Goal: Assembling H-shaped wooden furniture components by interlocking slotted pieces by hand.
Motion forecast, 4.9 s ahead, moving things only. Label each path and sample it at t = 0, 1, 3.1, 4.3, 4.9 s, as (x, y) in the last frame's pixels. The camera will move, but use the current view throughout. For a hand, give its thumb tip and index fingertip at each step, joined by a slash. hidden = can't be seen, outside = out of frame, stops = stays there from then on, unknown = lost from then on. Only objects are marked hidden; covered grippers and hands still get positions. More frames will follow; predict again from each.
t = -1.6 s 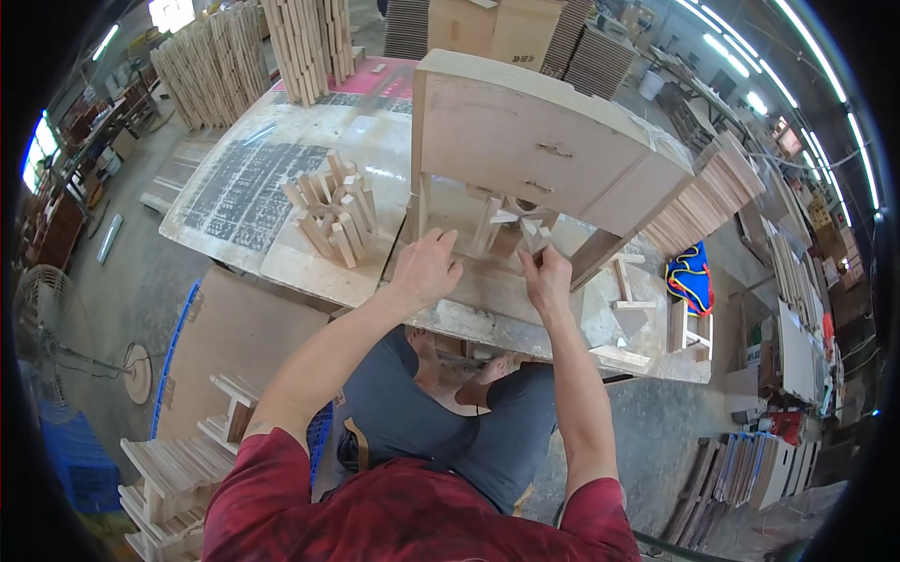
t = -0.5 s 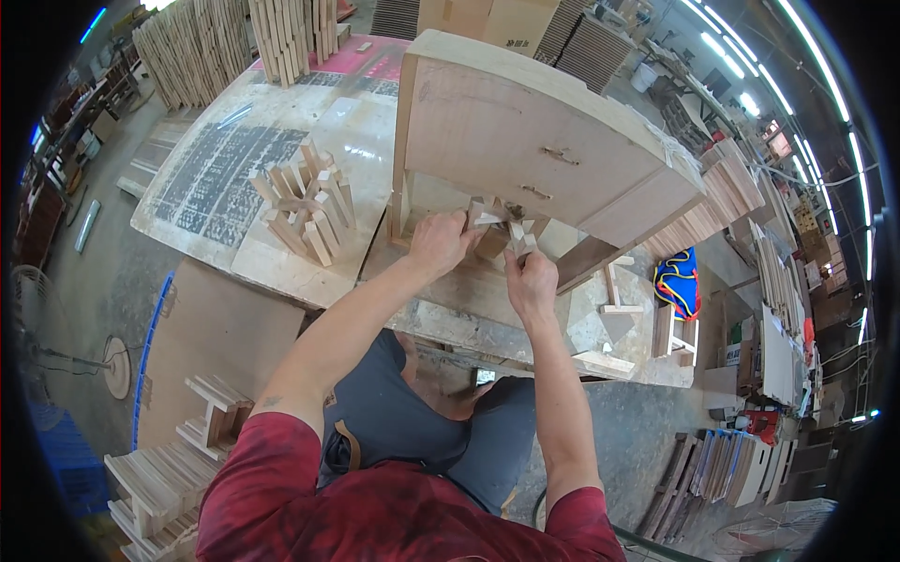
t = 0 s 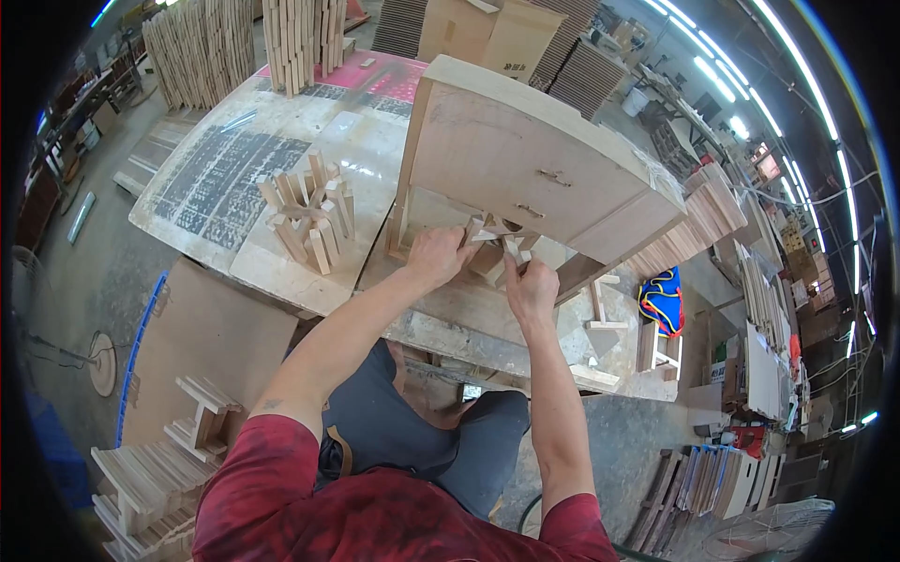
wooden cross assembly: (496, 244) (494, 243) (326, 183) (335, 203) (336, 204)
left hand: (471, 249)/(458, 243) (469, 248)/(456, 247) (314, 259)/(295, 221) (275, 170)/(315, 175) (291, 163)/(332, 180)
right hand: (506, 257)/(519, 268) (505, 265)/(520, 270) (356, 174)/(362, 168) (361, 189)/(373, 190) (361, 190)/(377, 194)

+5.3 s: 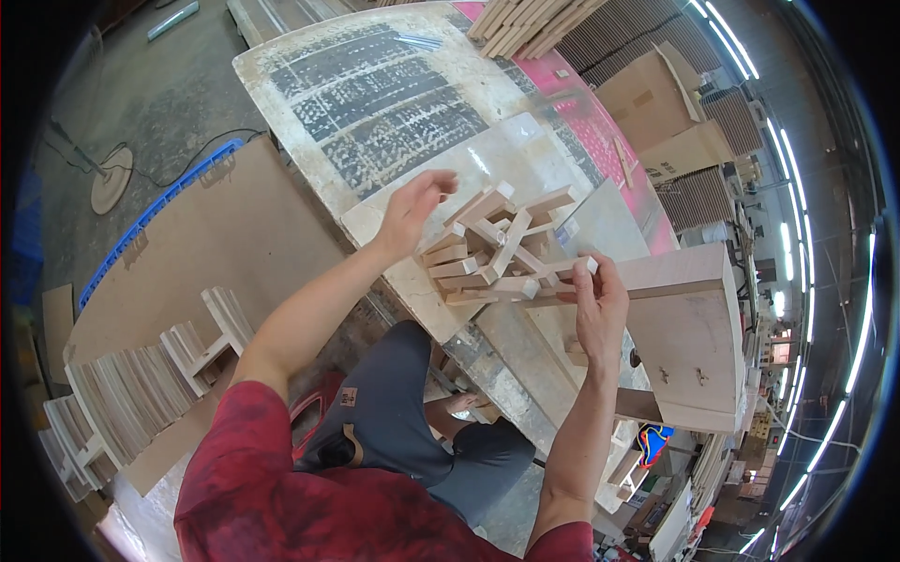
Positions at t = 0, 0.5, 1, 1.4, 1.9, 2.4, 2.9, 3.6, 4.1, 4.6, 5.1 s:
wooden cross assembly: (509, 247) (494, 251) (483, 251) (485, 249) (481, 248) (481, 248) (461, 220) (473, 230) (483, 241) (473, 244) (483, 186)
nested stack of wooden cross assemblies: (485, 253) (490, 255) (480, 255) (484, 252) (482, 249) (480, 250) (458, 222) (469, 234) (482, 245) (471, 242) (475, 192)
left hand: (436, 187)/(460, 185) (478, 306)/(442, 225) (468, 300)/(439, 238) (473, 296)/(442, 234) (469, 298)/(440, 241) (465, 298)/(439, 241) (438, 262)/(422, 228) (442, 280)/(433, 232) (445, 284)/(425, 230) (435, 288)/(427, 239) (453, 236)/(442, 195)
right hand: (570, 266)/(568, 261) (555, 261)/(553, 272) (516, 267)/(505, 265) (521, 280)/(500, 269) (510, 273)/(502, 253) (512, 265)/(491, 242) (563, 475)/(557, 471) (584, 484)/(578, 471) (464, 299)/(532, 269) (449, 291)/(525, 275) (454, 307)/(526, 284)

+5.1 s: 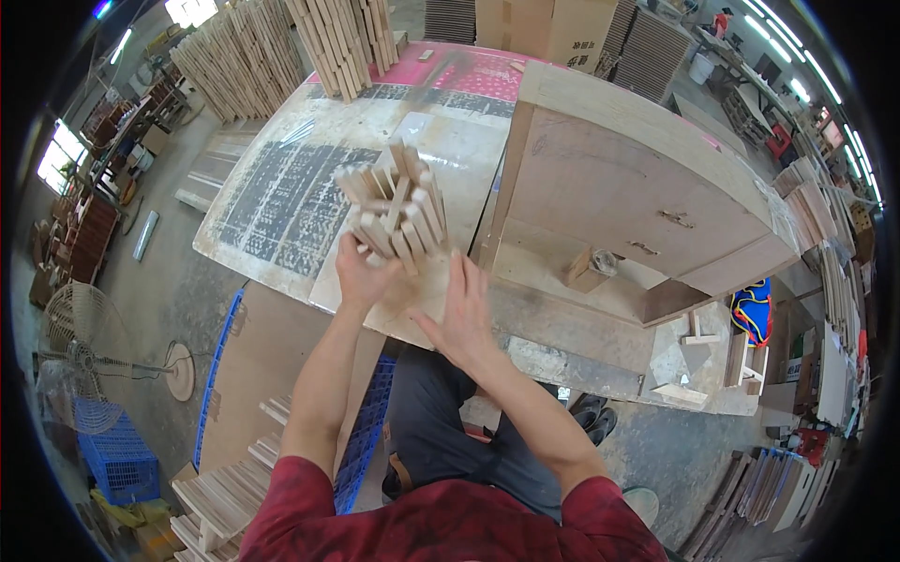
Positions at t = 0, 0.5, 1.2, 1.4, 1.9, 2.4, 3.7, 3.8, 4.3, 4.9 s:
nested stack of wooden cross assemblies: (397, 211) (446, 146) (410, 158) (395, 158) (387, 161) (394, 157) (462, 179) stops
left hand: (402, 256)/(371, 233) (418, 195)/(390, 174) (440, 192)/(387, 173) (441, 189)/(392, 170) (446, 193)/(398, 170) (444, 195)/(398, 173) (369, 211)/(334, 188) (346, 240)/(314, 218) (372, 352)/(362, 325) (429, 367)/(436, 351)
right hand: (421, 314)/(465, 256) (644, 457)/(680, 442) (643, 449)/(673, 433) (646, 443)/(674, 427) (651, 432)/(673, 414) (646, 435)/(665, 416) (681, 416)/(692, 410) (681, 402)/(694, 397) (718, 380)/(720, 372) (732, 352)/(734, 338)

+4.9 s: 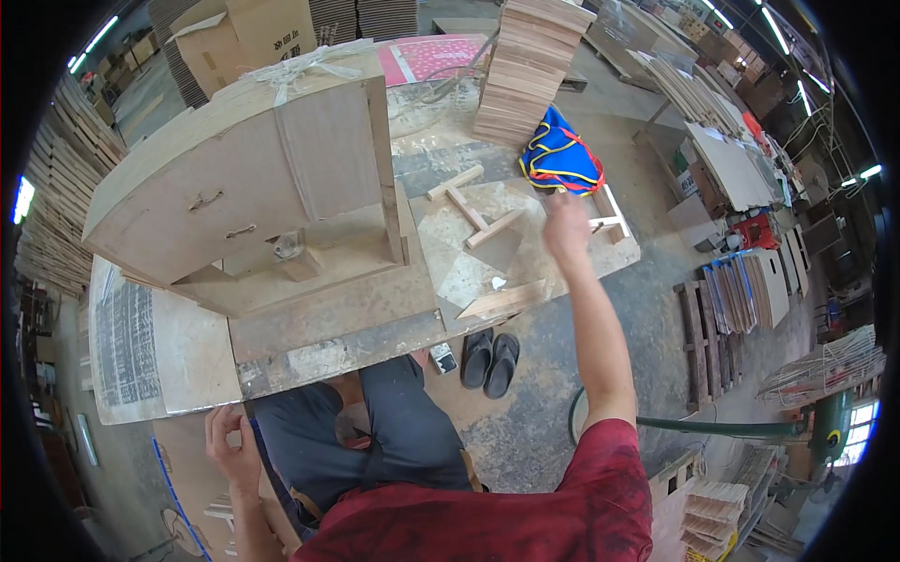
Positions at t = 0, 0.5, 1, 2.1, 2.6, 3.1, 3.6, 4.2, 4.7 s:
H-shaped wooden piece: (593, 219) (611, 224) (469, 375) (400, 353) (454, 293) (462, 326) (449, 336) (443, 342) (421, 336)
left hand: (237, 420)/(228, 407) (242, 416)/(235, 404) (457, 428)/(449, 389) (395, 371)/(401, 374) (449, 308)/(454, 319) (446, 332)/(458, 342) (430, 339)/(444, 348) (420, 344)/(438, 359) (400, 340)/(418, 353)
right hand: (559, 219)/(553, 203) (615, 235)/(616, 235) (476, 364)/(474, 348) (513, 295)/(516, 277) (530, 292)/(520, 267) (492, 345)/(471, 317) (482, 363)/(461, 340) (477, 362)/(447, 338) (468, 354)/(433, 334)

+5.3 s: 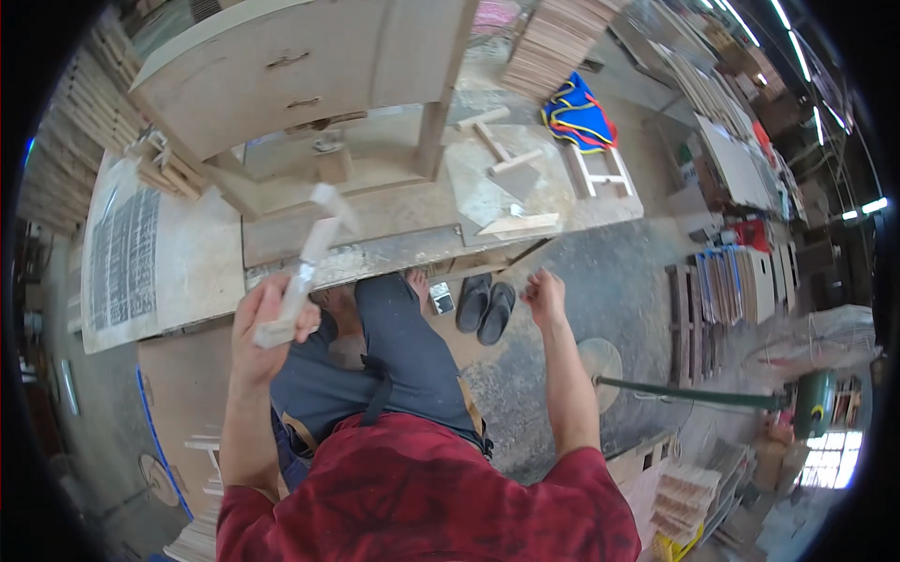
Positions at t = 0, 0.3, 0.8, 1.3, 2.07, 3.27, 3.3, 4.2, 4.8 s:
H-shaped wooden piece: (308, 264) (285, 288) (140, 425) (185, 520) (185, 512) (293, 308) (302, 305) (343, 286) (339, 180)
H-shaped wooden piece: hidden hidden hidden (229, 461) (224, 446) (298, 312) (305, 310) (335, 287) (338, 179)
left hand: (268, 281)/(307, 284) (251, 309)/(285, 306) (144, 458)/(154, 434) (197, 539)/(201, 520) (200, 530)/(198, 514) (267, 334)/(290, 326) (274, 331)/(297, 323) (320, 312)/(337, 309) (327, 206)/(315, 204)
right hand: (541, 270)/(538, 269) (558, 238)/(561, 244) (269, 358)/(255, 348) (230, 441)/(231, 438) (232, 441)/(230, 440) (321, 315)/(320, 299) (327, 313)/(325, 298) (360, 291)/(347, 270) (367, 200)/(379, 178)

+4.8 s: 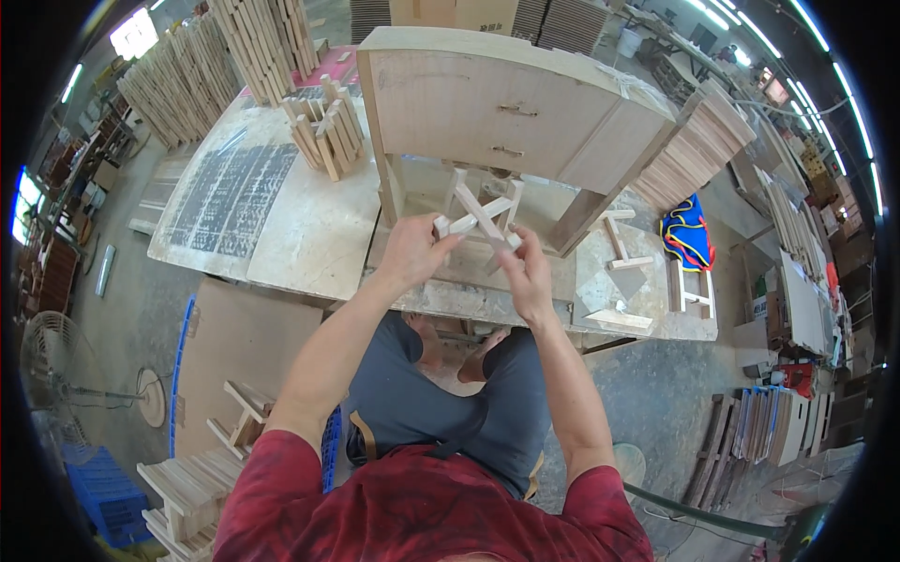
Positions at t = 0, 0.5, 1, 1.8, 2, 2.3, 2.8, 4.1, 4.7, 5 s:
H-shaped wooden piece: (477, 219) (493, 194) (484, 202) (495, 196) (476, 222) (334, 232) (303, 231) stops
H-shaped wooden piece: (478, 218) (505, 195) (498, 207) (503, 197) (475, 217) (340, 238) (304, 231) stops
H-shaped wooden piece: (693, 294) (693, 294) (693, 294) (693, 294) (693, 294) (693, 294) (693, 294) (693, 294) (527, 347) (457, 347)
H-shaped wooden piece: (236, 424) (236, 424) (236, 424) (236, 424) (236, 424) (236, 424) (236, 424) (233, 433) (217, 419) (233, 430)
left hand: (461, 239)/(448, 233) (481, 198)/(460, 196) (473, 210)/(456, 210) (479, 206)/(464, 201) (450, 232)/(437, 226) (303, 243)/(310, 259) (259, 259)/(288, 274) (247, 447)/(227, 439) (231, 424)/(226, 426) (250, 424)/(238, 420)
right hand: (500, 247)/(512, 230) (508, 214)/(524, 225) (502, 223)/(517, 232) (502, 225)/(524, 236) (488, 267)/(499, 246) (490, 289)/(482, 258) (661, 322)/(665, 309) (705, 299)/(714, 293) (527, 360)/(521, 340) (456, 361)/(452, 347)

